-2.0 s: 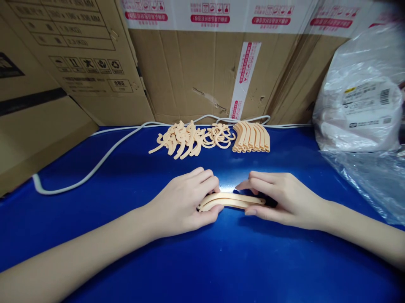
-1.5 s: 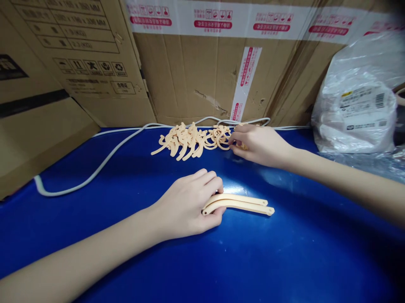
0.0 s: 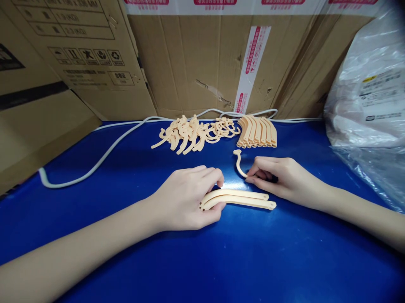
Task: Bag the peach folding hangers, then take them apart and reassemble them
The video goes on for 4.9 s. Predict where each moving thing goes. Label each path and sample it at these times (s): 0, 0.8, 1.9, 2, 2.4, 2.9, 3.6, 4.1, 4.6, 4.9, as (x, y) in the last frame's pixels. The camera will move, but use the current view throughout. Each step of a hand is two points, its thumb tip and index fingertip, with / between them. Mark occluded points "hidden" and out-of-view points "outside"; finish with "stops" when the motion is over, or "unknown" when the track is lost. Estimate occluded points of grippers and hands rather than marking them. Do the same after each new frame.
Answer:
peach hanger hook: (239, 167) (240, 168) (241, 168) (241, 168) (241, 169) (241, 169) (242, 170) (242, 175) stops
pair of small peach hanger clips: (162, 140) (162, 140) (166, 139) (165, 138) (151, 115) (215, 161) (222, 163) (224, 167) stops
left hand: (219, 201)/(219, 192) (231, 203)/(224, 184) (170, 146)/(159, 151) (168, 143)/(158, 150) (144, 123)/(146, 131) (193, 163)/(190, 168) (213, 173)/(207, 176) (215, 173)/(208, 176) (208, 167)/(223, 167) (211, 170)/(224, 167)
right hand: (249, 179)/(251, 183) (247, 179)/(254, 182) (252, 176)/(251, 180) (252, 176)/(251, 180) (252, 176)/(254, 181) (252, 175)/(252, 177) (254, 179)/(248, 174) (253, 192)/(240, 171) (254, 198)/(235, 180) (257, 189)/(233, 178)

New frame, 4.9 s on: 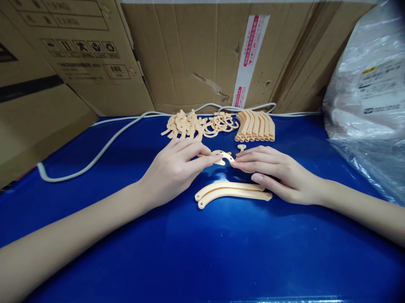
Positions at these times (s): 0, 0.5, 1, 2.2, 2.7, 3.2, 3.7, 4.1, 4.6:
pair of small peach hanger clips: (221, 157) (216, 156) (216, 155) (216, 154) (215, 153) (215, 153) (213, 156) stops
left hand: (207, 160)/(220, 158) (209, 166)/(212, 165) (209, 168)/(213, 167) (201, 165)/(211, 160) (201, 164)/(210, 160) (201, 165)/(211, 160) (191, 150)/(203, 148) (216, 195)/(206, 194) (220, 194)/(212, 194)
right hand: (253, 179)/(229, 169) (239, 177)/(222, 162) (239, 177)/(222, 158) (242, 174)/(224, 159) (242, 171)/(225, 159) (242, 171)/(225, 159) (255, 156)/(238, 152) (252, 158)/(238, 152) (252, 155)/(235, 153)

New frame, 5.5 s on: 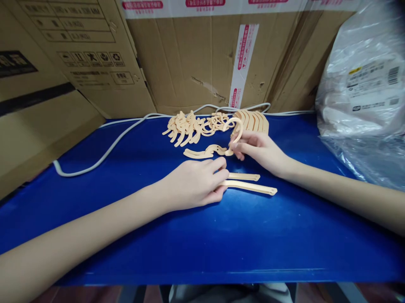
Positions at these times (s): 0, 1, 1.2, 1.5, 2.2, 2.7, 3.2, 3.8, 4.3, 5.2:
peach hanger arm: (240, 185) (234, 150) (223, 165) (181, 164) (202, 165) (211, 162) (214, 163) (218, 165) (218, 167) (218, 169)
peach hanger hook: (239, 130) (238, 132) (238, 132) (238, 133) (236, 136) (237, 135) (234, 135) (235, 136) (234, 138) (234, 140)
left hand: (224, 185)/(217, 184) (208, 149)/(206, 161) (206, 141)/(201, 159) (194, 125)/(187, 144) (211, 167)/(208, 171) (213, 166)/(206, 171) (211, 167)/(206, 174) (216, 171)/(213, 170) (216, 172)/(217, 164) (217, 173)/(211, 169)
right hand: (230, 147)/(233, 149) (230, 152)/(233, 152) (229, 150)/(233, 152) (230, 148)/(233, 153) (227, 152)/(230, 155) (228, 151)/(232, 148) (228, 149)/(228, 140) (229, 149)/(230, 139) (228, 153)/(232, 143) (229, 156)/(224, 132)

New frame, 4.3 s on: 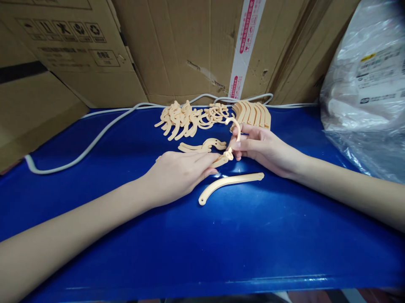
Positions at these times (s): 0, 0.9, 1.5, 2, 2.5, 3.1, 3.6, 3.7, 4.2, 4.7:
peach hanger arm: (217, 163) (217, 166) (216, 166) (217, 166) (216, 165) (182, 180) (174, 181) (176, 182) (180, 191) (179, 194)
peach hanger arm: (230, 180) (230, 180) (230, 180) (230, 180) (230, 180) (228, 180) (229, 159) (231, 163) (225, 168) (225, 170)
peach hanger hook: (239, 129) (238, 132) (240, 131) (240, 131) (239, 133) (211, 122) (200, 129) (202, 129) (215, 136) (213, 131)
left hand: (216, 170)/(216, 160) (216, 171)/(209, 166) (214, 169)/(213, 164) (216, 169)/(217, 165) (214, 169)/(211, 170) (206, 156)/(205, 163) (202, 145)/(210, 148) (205, 146)/(213, 149) (216, 156)/(227, 159) (216, 160)/(222, 163)
right hand: (230, 147)/(234, 136) (231, 151)/(225, 123) (229, 149)/(224, 122) (231, 146)/(223, 122) (230, 149)/(222, 124) (219, 193)/(217, 178) (233, 157)/(223, 158) (231, 160)/(227, 157) (223, 174)/(231, 169) (223, 177)/(224, 164)

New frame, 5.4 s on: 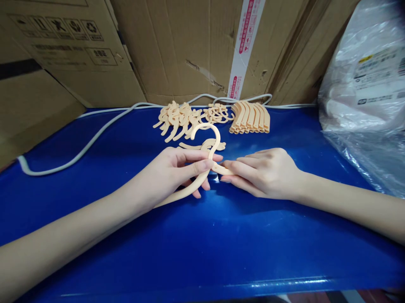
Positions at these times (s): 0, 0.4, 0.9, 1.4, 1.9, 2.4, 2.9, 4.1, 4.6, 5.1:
peach hanger arm: (180, 194) (186, 187) (191, 182) (138, 178) (144, 166) (142, 168) (145, 164) (236, 167) (237, 163) (236, 164)
peach hanger arm: (225, 171) (225, 169) (224, 167) (228, 170) (236, 157) (222, 140) (228, 134) (235, 134) (239, 133) (237, 136)
peach hanger hook: (215, 130) (216, 131) (218, 134) (220, 138) (221, 139) (214, 139) (218, 133) (235, 145) stops
pair of small peach hanger clips: (204, 146) (204, 146) (204, 146) (204, 146) (204, 146) (204, 146) (204, 146) (204, 146) (213, 145) (205, 150)
left hand: (216, 164)/(225, 166) (214, 164)/(222, 167) (216, 162)/(215, 184) (207, 167)/(207, 169) (211, 169)/(209, 158) (212, 173)/(205, 163) (212, 176)/(210, 169) (213, 172)/(219, 167) (217, 175)/(212, 143) (209, 175)/(203, 151)
right hand: (225, 179)/(229, 172) (224, 177)/(231, 175) (222, 175)/(220, 173) (221, 178)/(224, 171) (217, 172)/(230, 151) (227, 162)/(223, 156) (230, 156)/(223, 151) (243, 139)/(236, 132) (246, 137)/(241, 131) (247, 140)/(237, 125)

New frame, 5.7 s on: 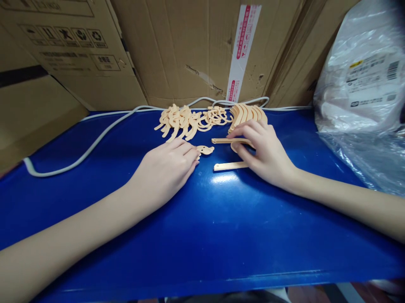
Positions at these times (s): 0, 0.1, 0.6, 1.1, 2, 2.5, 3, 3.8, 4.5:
peach hanger arm: (233, 166) (226, 167) (230, 166) (215, 175) (219, 159) (219, 159) (219, 160) (218, 161) (222, 165)
peach hanger arm: (233, 141) (224, 140) (225, 141) (232, 133) (240, 125) (241, 126) (240, 125) (236, 131) (233, 140)
peach hanger hook: (233, 147) (232, 147) (229, 144) (226, 140) (233, 136) (235, 137) (234, 136) (230, 140) (228, 147)
left hand: (199, 159)/(198, 156) (199, 159)/(197, 158) (196, 160)/(197, 157) (195, 160)/(197, 158) (192, 151)/(195, 148) (205, 159)/(205, 160) (203, 157)/(201, 166) (210, 164)/(195, 161) (212, 168)/(195, 167)
right hand: (236, 144)/(229, 142) (225, 157)/(226, 152) (224, 169)/(229, 161) (221, 180)/(225, 174) (224, 163)/(220, 155) (227, 164)/(221, 157) (226, 165)/(220, 156) (224, 166)/(221, 162) (223, 172)/(221, 171)

